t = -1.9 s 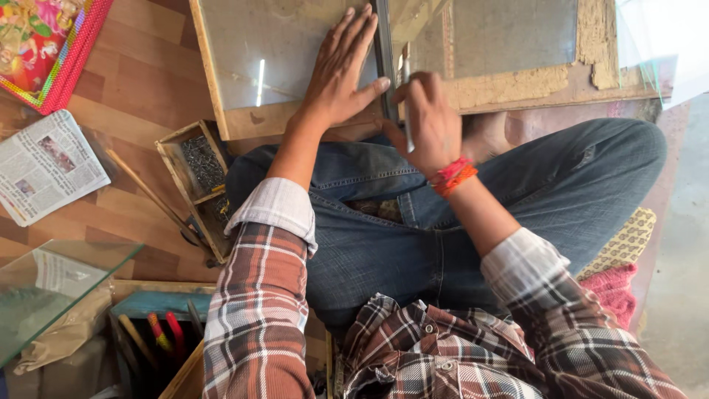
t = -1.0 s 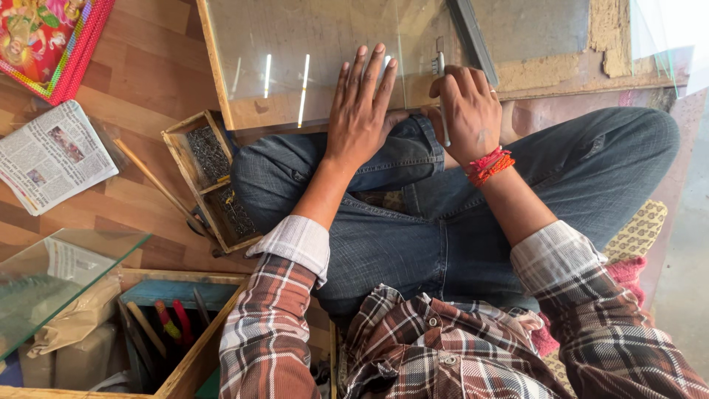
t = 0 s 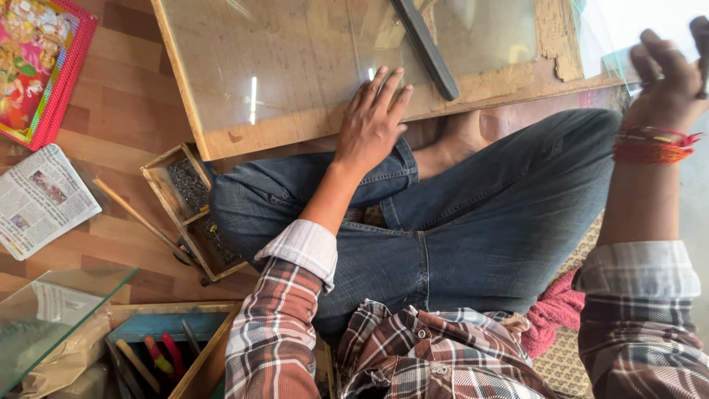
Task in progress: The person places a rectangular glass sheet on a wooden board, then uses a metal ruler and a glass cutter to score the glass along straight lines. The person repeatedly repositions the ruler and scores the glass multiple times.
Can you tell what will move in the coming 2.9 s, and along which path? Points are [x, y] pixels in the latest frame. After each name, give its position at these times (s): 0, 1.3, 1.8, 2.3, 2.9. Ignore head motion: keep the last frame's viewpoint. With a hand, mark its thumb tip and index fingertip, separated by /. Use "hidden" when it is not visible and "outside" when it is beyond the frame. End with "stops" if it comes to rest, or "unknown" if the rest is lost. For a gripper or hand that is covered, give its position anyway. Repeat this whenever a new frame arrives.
silver glass cutter: [702, 69] [467, 86] [440, 56] [413, 26] [376, 63]
clear glass sheet: [471, 39] [471, 39] [386, 50] [312, 59] [295, 69]
left hand: [408, 128]/[411, 83] [331, 134]/[322, 112] [277, 136]/[247, 106] [265, 120]/[234, 99] [282, 95]/[260, 44]
right hand: [662, 41]/[693, 26] [438, 102]/[454, 77] unknown

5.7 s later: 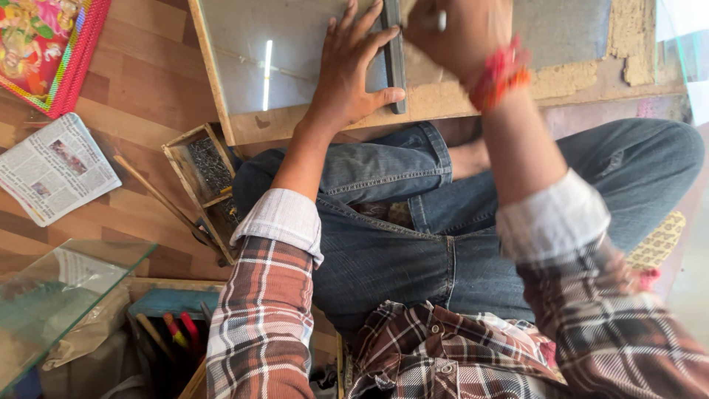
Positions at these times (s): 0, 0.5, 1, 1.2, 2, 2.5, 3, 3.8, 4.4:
dark metal ruler: [393, 53] [392, 52] [424, 57] [435, 59] [440, 6] stops
silver glass cutter: [436, 21] [433, 105] [466, 99] [466, 100] [472, 53] [448, 80] outside outside outside
clear glass sheet: [305, 53] [305, 53] [315, 72] [317, 83] [315, 73] [321, 75] outside outside outside
left hand: [407, 97]/[399, 24] [417, 101]/[404, 21] [399, 130]/[397, 59] [401, 132]/[407, 73] [417, 140]/[403, 88] [418, 131]/[403, 82] [382, 116]/[365, 70] [372, 95]/[359, 59] [382, 77]/[365, 45]
right hand: [413, 36]/[418, 32] [415, 95]/[424, 88] [441, 110]/[454, 95] [450, 107]/[468, 95] [444, 47]/[463, 40] [419, 83]/[442, 69] [707, 60]/outside outside [700, 60]/outside

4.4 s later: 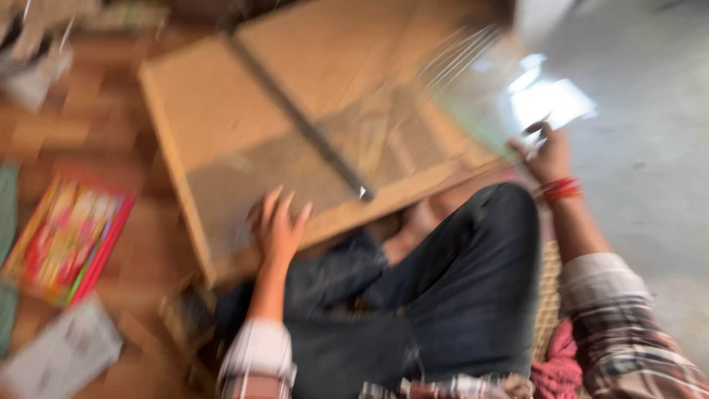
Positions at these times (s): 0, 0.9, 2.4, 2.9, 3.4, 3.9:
dark metal ruler: [297, 116] [305, 184] [304, 188] [304, 189] [303, 193] [303, 198]
silver glass cutter: [538, 135] [335, 222] hidden hidden [329, 165] [341, 214]
left hand: [308, 207]/[292, 192] [324, 196]/[296, 162] [339, 230]/[304, 161] [335, 230]/[304, 167] stops
right hand: [505, 144]/[527, 132] [328, 237]/[330, 226] unknown

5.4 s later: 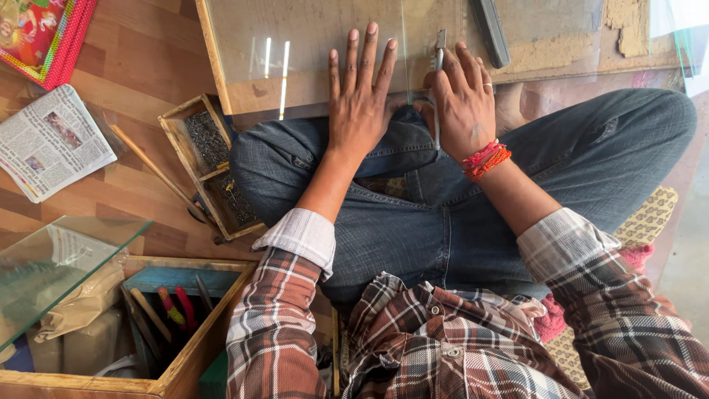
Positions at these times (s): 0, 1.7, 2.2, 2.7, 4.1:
dark metal ruler: [492, 31] [492, 31] [492, 31] [492, 31] [291, 3]
silver glass cutter: [438, 91] outside hidden hidden hidden
clear glass sheet: [316, 58] outside outside hidden hidden
clear glass sheet: [515, 42] outside outside outside hidden
left hand: [407, 96]/[394, 34] [417, 94]/[426, 66] [341, 97]/[326, 61] [294, 76]/[269, 49] [304, 42]/[286, 6]
right hand: [416, 105]/[428, 81] outside [671, 36]/outside unknown

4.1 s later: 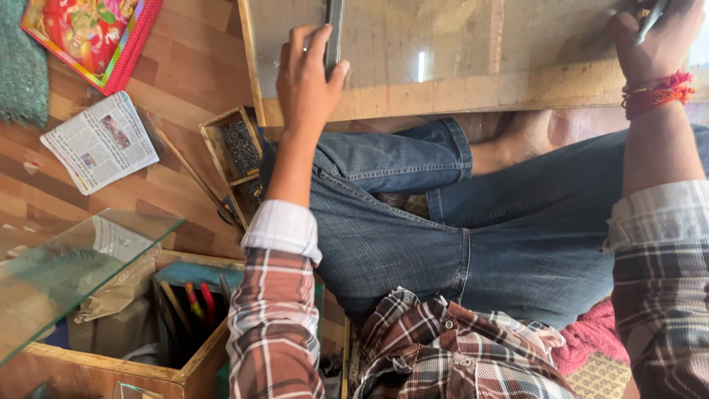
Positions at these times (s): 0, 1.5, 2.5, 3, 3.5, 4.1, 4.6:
dark metal ruler: [333, 39] [422, 62] [420, 48] [420, 48] [421, 49] [419, 51] [495, 32]
silver glass cutter: hidden [549, 88] hidden hidden [463, 25] [468, 86] [510, 87]
clear glass sheet: hidden [345, 43] [345, 43] [345, 43] [345, 43] [345, 43] [348, 69]
left hand: [339, 65]/[325, 32] [427, 103]/outside [428, 108]/outside [426, 105]/outside [427, 102]/outside [431, 100]/outside [415, 123]/[423, 69]

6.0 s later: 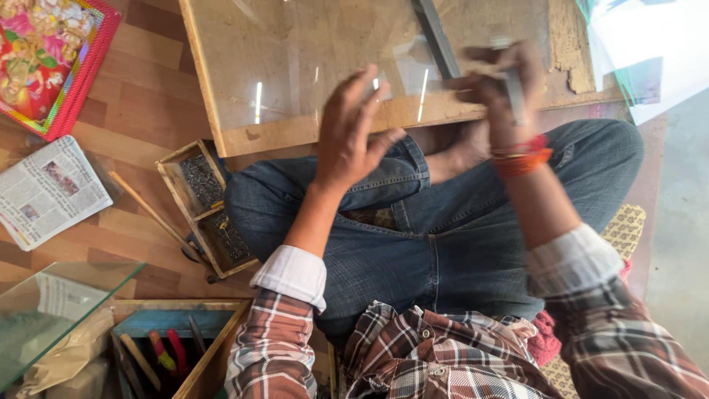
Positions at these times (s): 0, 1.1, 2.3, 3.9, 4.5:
dark metal ruler: [436, 40] [436, 40] [373, 83] [368, 66] [372, 60]
silver glass cutter: [513, 89] hidden [423, 121] hidden [389, 126]
clear glass sheet: [404, 61] [634, 47] hidden hidden hidden
left hand: [400, 130]/[381, 79] [368, 69]/[362, 48] [381, 121]/[365, 34] [381, 120]/[365, 30] [380, 93]/[369, 22]
right hand: [480, 79]/[498, 64] [634, 50]/[622, 57] [403, 107]/[400, 102] unknown

